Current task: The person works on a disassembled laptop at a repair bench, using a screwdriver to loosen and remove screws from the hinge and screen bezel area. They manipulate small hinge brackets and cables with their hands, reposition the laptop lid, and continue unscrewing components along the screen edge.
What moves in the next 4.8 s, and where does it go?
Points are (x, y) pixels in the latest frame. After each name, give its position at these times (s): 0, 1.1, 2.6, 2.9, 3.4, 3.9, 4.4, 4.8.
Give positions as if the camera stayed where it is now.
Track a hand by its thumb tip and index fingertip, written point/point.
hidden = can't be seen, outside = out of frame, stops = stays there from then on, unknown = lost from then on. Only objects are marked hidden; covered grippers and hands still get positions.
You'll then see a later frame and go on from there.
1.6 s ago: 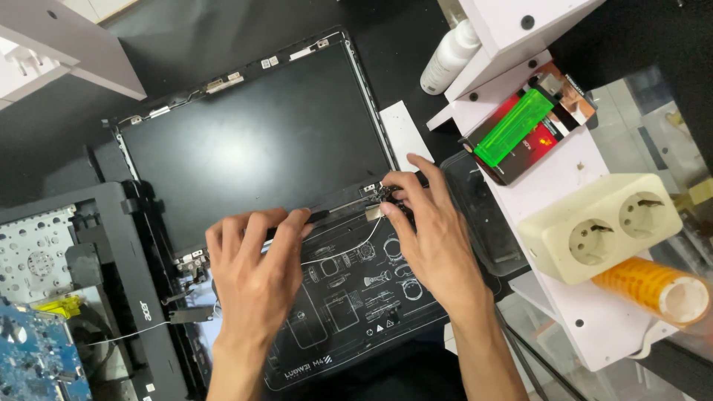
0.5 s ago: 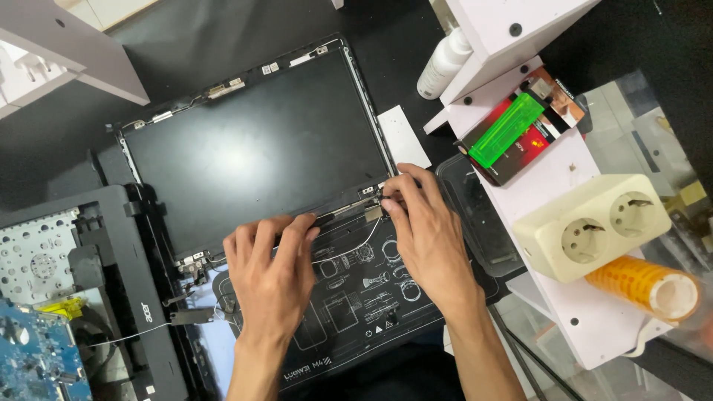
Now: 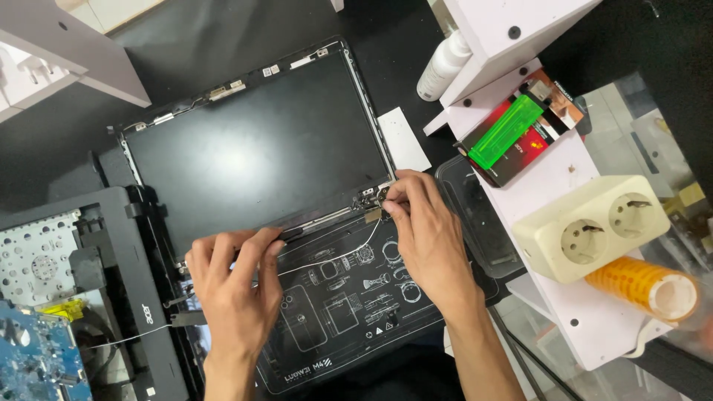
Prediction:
black-handled screwdriver: (290, 233) (297, 230) (300, 229) (305, 226) (309, 219) (311, 219) (322, 219) (322, 217)
left hand: (278, 242)/(273, 231) (288, 239)/(285, 224) (286, 239)/(286, 222) (291, 235)/(294, 217) (293, 229)/(295, 212) (293, 229)/(297, 212) (290, 244)/(312, 211) (297, 233)/(308, 209)

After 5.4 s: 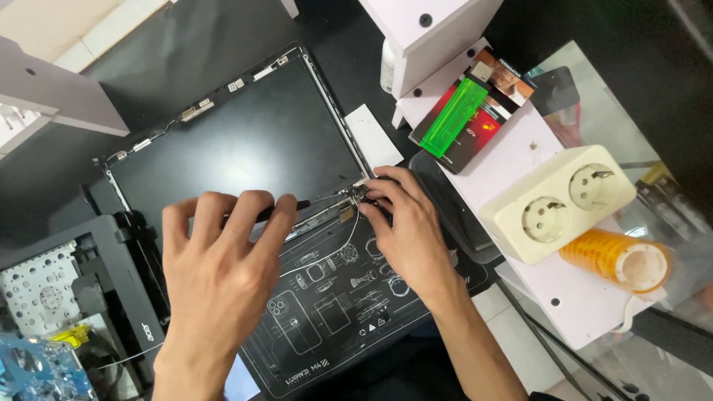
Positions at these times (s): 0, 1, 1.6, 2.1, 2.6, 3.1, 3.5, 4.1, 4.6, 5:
black-handled screwdriver: (299, 205) hidden hidden hidden hidden (286, 210) (284, 219) (280, 229) (280, 235) (279, 247)
left hand: (263, 238)/(285, 199) (337, 216)/(327, 208) (329, 206)/(318, 202) (323, 211)/(313, 214) (322, 207)/(309, 207) (276, 219)/(266, 212) (270, 228)/(263, 218) (264, 232)/(254, 234) (263, 239)/(252, 246) (265, 253)/(249, 266)
right hand: (364, 206)/(369, 185) (366, 218)/(371, 182) (359, 227)/(372, 184) (362, 226)/(374, 185) (360, 227)/(373, 186) (368, 215)/(372, 193) (366, 220)/(370, 206) (361, 225)/(369, 211) stops

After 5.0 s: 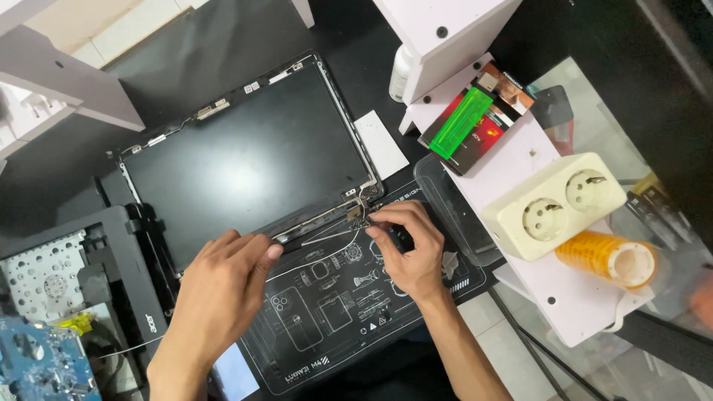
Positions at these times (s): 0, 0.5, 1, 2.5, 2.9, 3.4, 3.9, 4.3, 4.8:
black-handled screwdriver: (289, 246) (160, 294) (161, 340) (265, 270) (264, 270) (266, 274) (253, 290) (204, 303) (188, 300)
laptop lid with screen and hinges: (251, 166) (251, 166) (251, 166) (251, 166) (253, 181) (255, 181) (256, 181) (260, 192) (277, 197)
left hand: (276, 251)/(259, 264) (172, 311)/(158, 318) (171, 355)/(165, 344) (258, 279)/(263, 265) (258, 280)/(265, 269) (258, 286)/(265, 277) (242, 297)/(249, 283) (189, 323)/(195, 299) (176, 322)/(182, 309)
right hand: (366, 227)/(375, 214) (378, 222)/(384, 210) (393, 213)/(388, 204) (389, 222)/(387, 217) (379, 227)/(373, 209) (376, 232)/(371, 218) (377, 226)/(377, 216) (386, 239)/(388, 227) (397, 251)/(391, 234)

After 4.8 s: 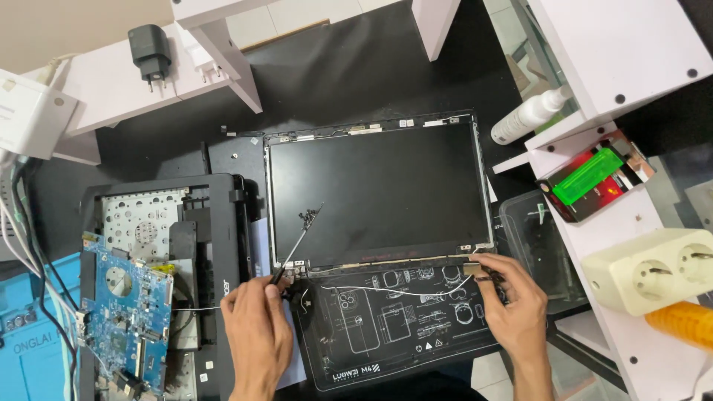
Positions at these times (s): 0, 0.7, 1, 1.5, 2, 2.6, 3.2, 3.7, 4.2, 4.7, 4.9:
black-handled screwdriver: (282, 268) (171, 164) (176, 162) (267, 249) (322, 279) (338, 303) (334, 299) (338, 299) (332, 300) (350, 299) (351, 298)
left hand: (270, 286)/(273, 275) (155, 181)/(162, 171) (163, 182)/(165, 171) (252, 252)/(257, 242) (308, 284)/(310, 274) (328, 308)/(330, 297) (323, 306)/(326, 293) (326, 305)/(329, 292) (319, 306)/(323, 292) (337, 305)/(340, 291) (338, 305)/(340, 289)
right hand: (480, 274)/(479, 256) (477, 265)/(479, 242) (473, 263)/(481, 242) (427, 265)/(442, 245) (410, 284)/(406, 269) (423, 307)/(426, 295) (420, 304)/(421, 293) (411, 305)/(412, 296) (423, 303)/(423, 290) (430, 302)/(428, 285) (430, 302)/(429, 285)

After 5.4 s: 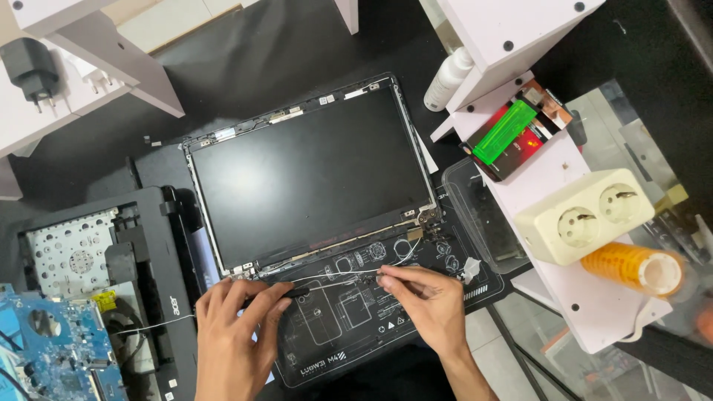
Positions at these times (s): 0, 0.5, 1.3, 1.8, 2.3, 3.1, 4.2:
black-handled screwdriver: (299, 292) (313, 291) (320, 290) (380, 219) (397, 210) hidden (428, 203)
left hand: (286, 302)/(286, 285) (301, 303)/(300, 280) (304, 305)/(305, 286) (346, 250)/(370, 210) (365, 237)/(381, 204) (429, 233)/(421, 232) (397, 224)/(415, 201)
right hand: (387, 282)/(385, 265) (393, 265)/(395, 249) (393, 261)/(401, 234) (420, 243)/(429, 228) (428, 242)/(424, 228) (427, 246)/(426, 230) (432, 237)/(446, 216)

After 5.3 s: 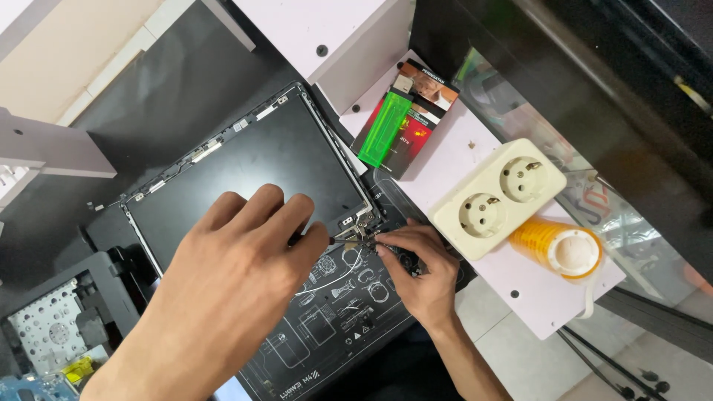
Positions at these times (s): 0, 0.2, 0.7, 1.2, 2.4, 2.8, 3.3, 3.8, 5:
black-handled screwdriver: (323, 241) (324, 241) (323, 242) (322, 245) (328, 226) hidden hidden hidden (316, 233)
left hand: (280, 276)/(303, 238) (283, 274)/(304, 238) (279, 279)/(297, 249) (280, 281)/(296, 255) (289, 256)/(304, 228) (310, 258)/(309, 243) (341, 262)/(342, 246) (329, 252)/(322, 243) (297, 253)/(289, 241)

